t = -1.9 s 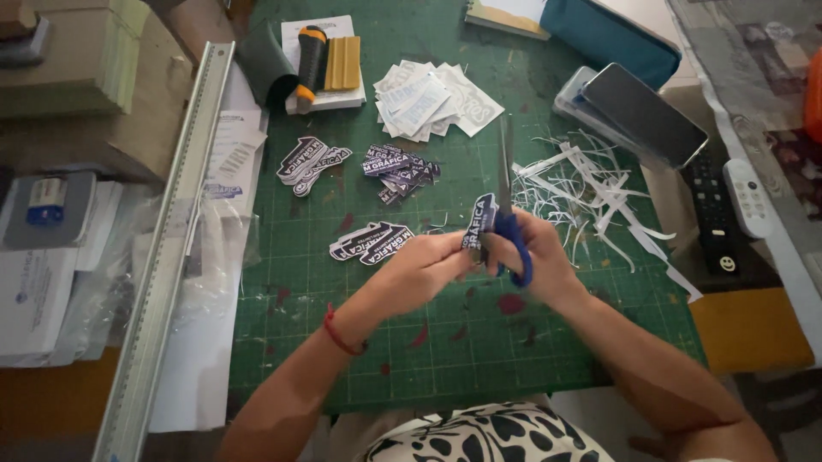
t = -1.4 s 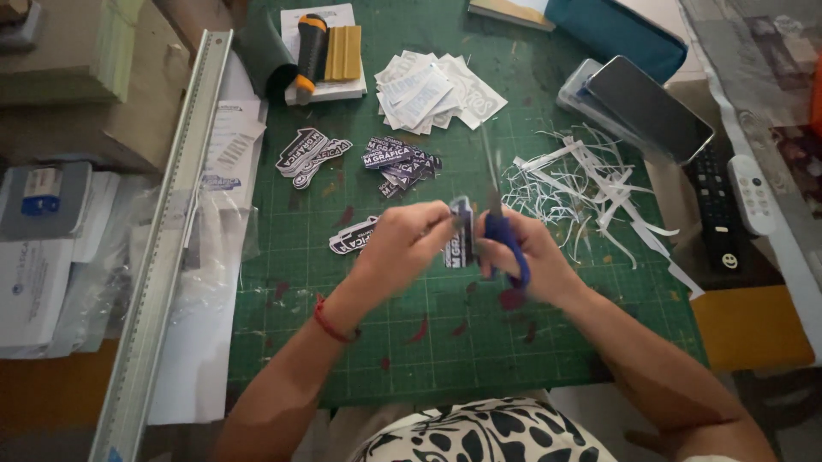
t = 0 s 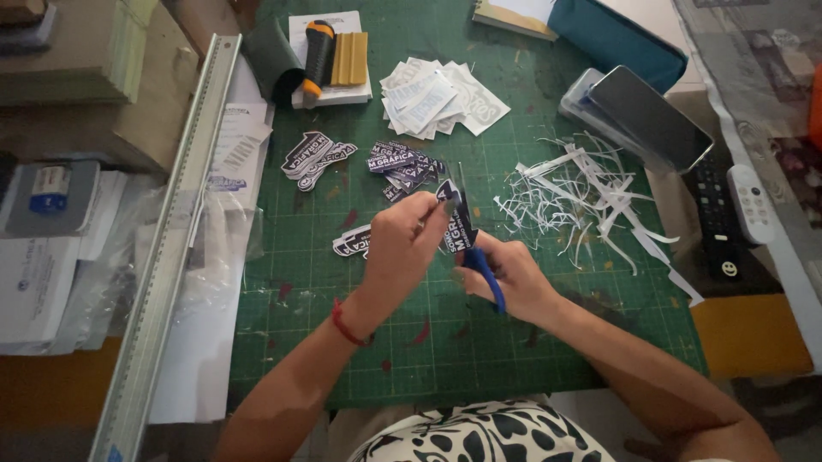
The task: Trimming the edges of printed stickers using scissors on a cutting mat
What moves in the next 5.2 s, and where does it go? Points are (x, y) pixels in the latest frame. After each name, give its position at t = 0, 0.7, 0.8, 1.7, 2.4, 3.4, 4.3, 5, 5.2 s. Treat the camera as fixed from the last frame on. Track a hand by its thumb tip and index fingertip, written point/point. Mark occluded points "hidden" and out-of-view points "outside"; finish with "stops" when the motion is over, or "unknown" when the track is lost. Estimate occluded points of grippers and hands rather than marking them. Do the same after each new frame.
dark purple M Gráfica sticker: (455, 219) (462, 230) (463, 232) (466, 234) (457, 227) (454, 228) (439, 232) stops
left hand: (445, 206)/(444, 227) (453, 215)/(453, 235) (457, 219)/(452, 235) (464, 225)/(457, 246) (453, 213)/(462, 223) (456, 214)/(455, 219) (443, 220)/(440, 228) (448, 219)/(447, 228) (447, 216)/(447, 227)

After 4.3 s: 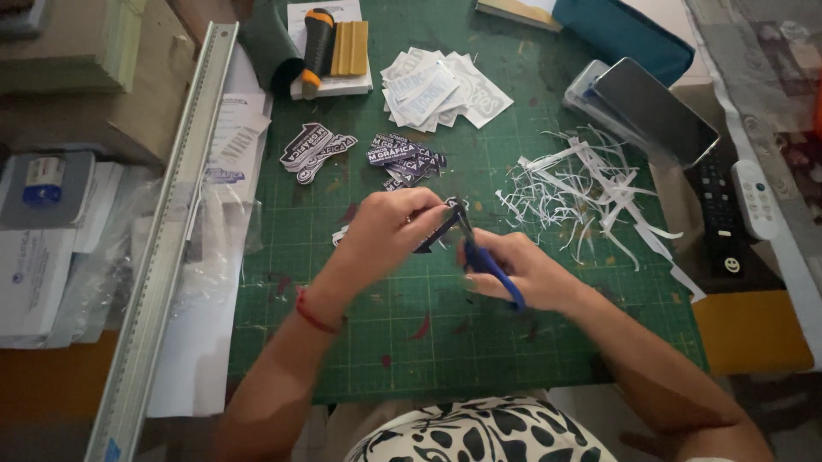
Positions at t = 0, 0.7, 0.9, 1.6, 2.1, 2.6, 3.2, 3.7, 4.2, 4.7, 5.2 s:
blue-handled scissors: (471, 244) (469, 243) (470, 242) (491, 240) (490, 241) (489, 240) (520, 208) (549, 201) (535, 210) (492, 231) (477, 244)
dark purple M Gráfica sticker: (439, 226) (438, 223) (440, 223) (473, 234) (477, 234) (475, 232) (472, 264) (497, 225) (497, 203) (438, 205) (438, 206)
left hand: (443, 215)/(441, 222) (448, 213)/(448, 222) (448, 210)/(447, 222) (466, 221)/(472, 234) (467, 220)/(472, 231) (463, 220)/(467, 235) (474, 253)/(467, 254) (486, 279)/(490, 212) (507, 263)/(496, 217) (458, 223)/(454, 248) (464, 214)/(463, 242)
right hand: (460, 286)/(467, 277) (453, 284)/(457, 272) (457, 284)/(459, 272) (469, 279)/(461, 262) (470, 280)/(464, 265) (467, 279)/(468, 263) (491, 233)/(492, 233) (516, 208)/(512, 209) (503, 228)/(502, 230) (467, 269)/(469, 249) (454, 288)/(454, 246)

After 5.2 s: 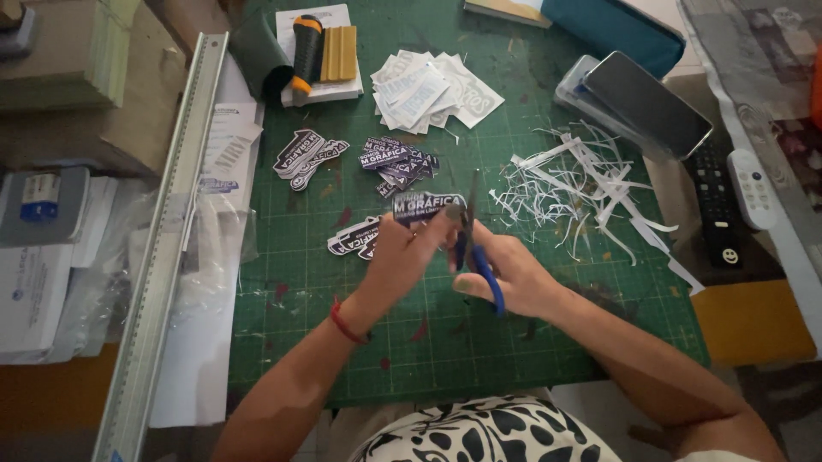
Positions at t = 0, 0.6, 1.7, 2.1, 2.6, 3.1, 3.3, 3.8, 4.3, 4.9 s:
left hand: (454, 214)/(455, 241) (460, 217)/(465, 233) (455, 228)/(460, 239) (449, 217)/(457, 228) (451, 224)/(450, 234) (453, 219)/(448, 233) (451, 223)/(453, 230) (439, 226)/(437, 239) (444, 228)/(440, 244) (441, 228)/(440, 245)
right hand: (447, 288)/(446, 246) (451, 284)/(446, 245) (453, 291)/(447, 261) (455, 293)/(448, 264) (455, 290)/(449, 268) (453, 286)/(453, 268) (455, 285)/(454, 270) (456, 281)/(467, 267) (458, 290)/(450, 272) (460, 291)/(458, 277)

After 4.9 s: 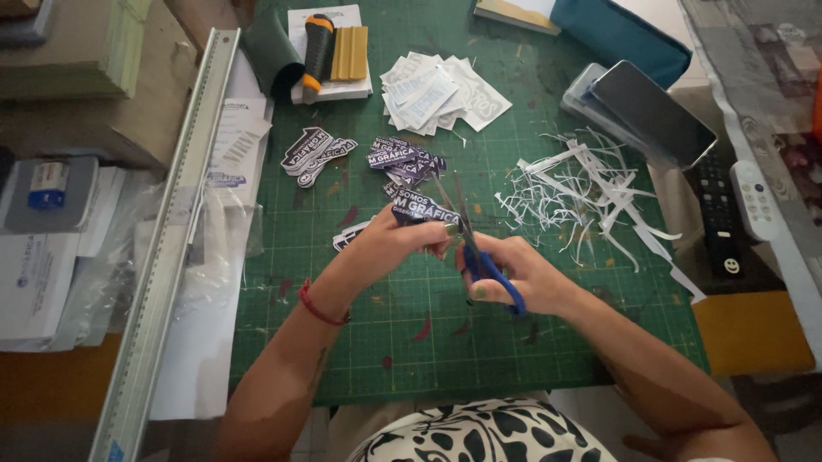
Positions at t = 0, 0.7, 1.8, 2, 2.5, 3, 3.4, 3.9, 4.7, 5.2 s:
blue-handled scissors: (471, 245) (501, 225) (474, 240) (473, 240) (474, 240) (474, 240) (473, 239) (474, 241) (477, 252) (480, 238)
dark purple M Gráfica sticker: (424, 208) (450, 231) (458, 185) (459, 188) stops
left hand: (448, 230)/(445, 247) (463, 261)/(458, 274) (456, 215)/(458, 215) (459, 214)/(458, 215) (461, 213)/(460, 216) (461, 216)/(458, 218) (460, 216)/(458, 219) (461, 217)/(457, 229) (451, 226)/(445, 238) (466, 222)/(468, 237)
right hand: (465, 292)/(463, 279) (479, 252)/(481, 254) (447, 286)/(456, 263) (449, 285)/(456, 262) (449, 284)/(455, 262) (450, 284)/(454, 261) (451, 284)/(456, 263) (454, 285)/(460, 270) (468, 293)/(465, 279) (467, 287)/(460, 270)

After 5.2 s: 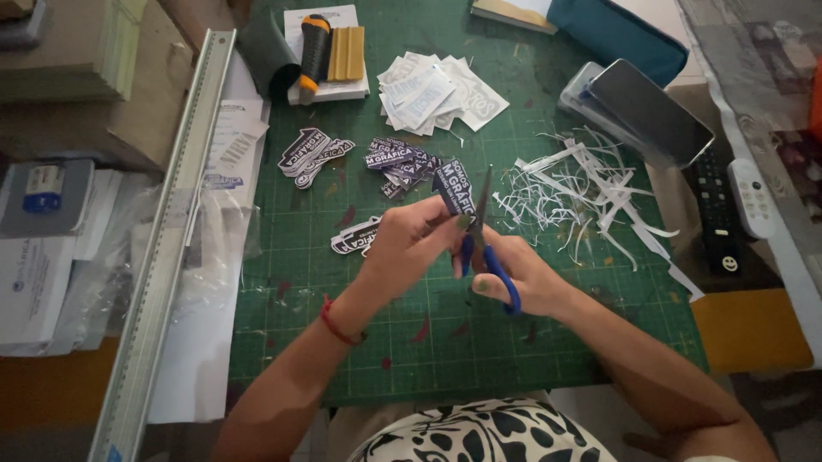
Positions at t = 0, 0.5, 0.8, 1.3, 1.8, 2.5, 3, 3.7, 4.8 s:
dark purple M Gráfica sticker: (456, 191) (453, 195) (452, 197) (457, 199) (459, 202) (464, 205) (462, 215) (463, 215) (470, 221)
left hand: (462, 222)/(464, 237) (459, 225)/(459, 239) (457, 228)/(455, 241) (473, 234)/(469, 248) (471, 232)/(474, 247) (469, 250)/(467, 239) (455, 219)/(455, 221) (453, 218)/(452, 227) (463, 226)/(472, 243)

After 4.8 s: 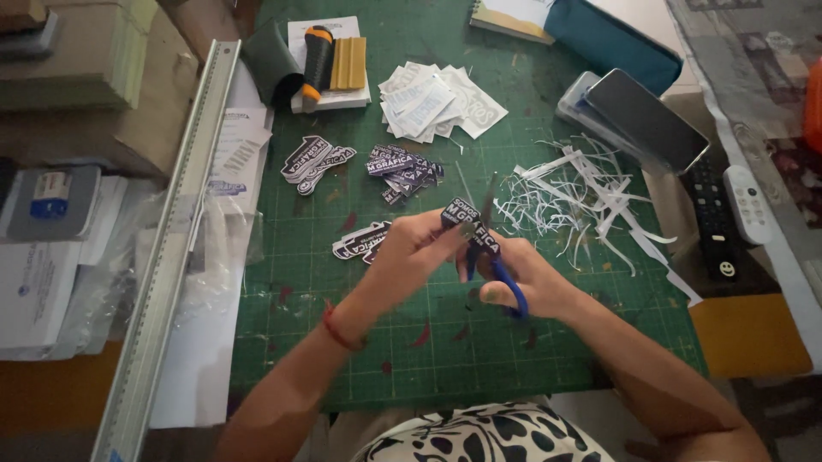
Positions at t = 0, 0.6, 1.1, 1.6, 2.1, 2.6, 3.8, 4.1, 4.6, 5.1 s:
blue-handled scissors: (484, 252) (488, 249) (515, 219) (513, 222) (507, 225) (473, 264) (484, 223) (512, 222) (462, 248) (475, 251)
dark purple M Gráfica sticker: (470, 226) (474, 228) (374, 153) (405, 164) (395, 164) stops
white-bordered M Gráfica sticker: hidden (393, 244) (393, 244) (393, 244) (393, 244) (400, 235) (393, 233) (400, 237) (435, 212) (459, 228)
left hand: (463, 231)/(472, 248) (467, 229)/(475, 251) (371, 165)/(364, 136) (402, 177)/(382, 143) (405, 244)/(391, 219) (398, 250)/(401, 222) (389, 237)/(387, 215) (394, 234)/(401, 211) (427, 205)/(414, 225) (450, 225)/(438, 250)
right hand: (468, 295)/(465, 275) (466, 297)/(473, 278) (491, 251)/(482, 232) (490, 253)/(481, 237) (481, 261)/(480, 238) (444, 298)/(442, 228) (469, 252)/(476, 207) (477, 234)/(500, 195) (449, 288)/(451, 268) (452, 293)/(464, 272)

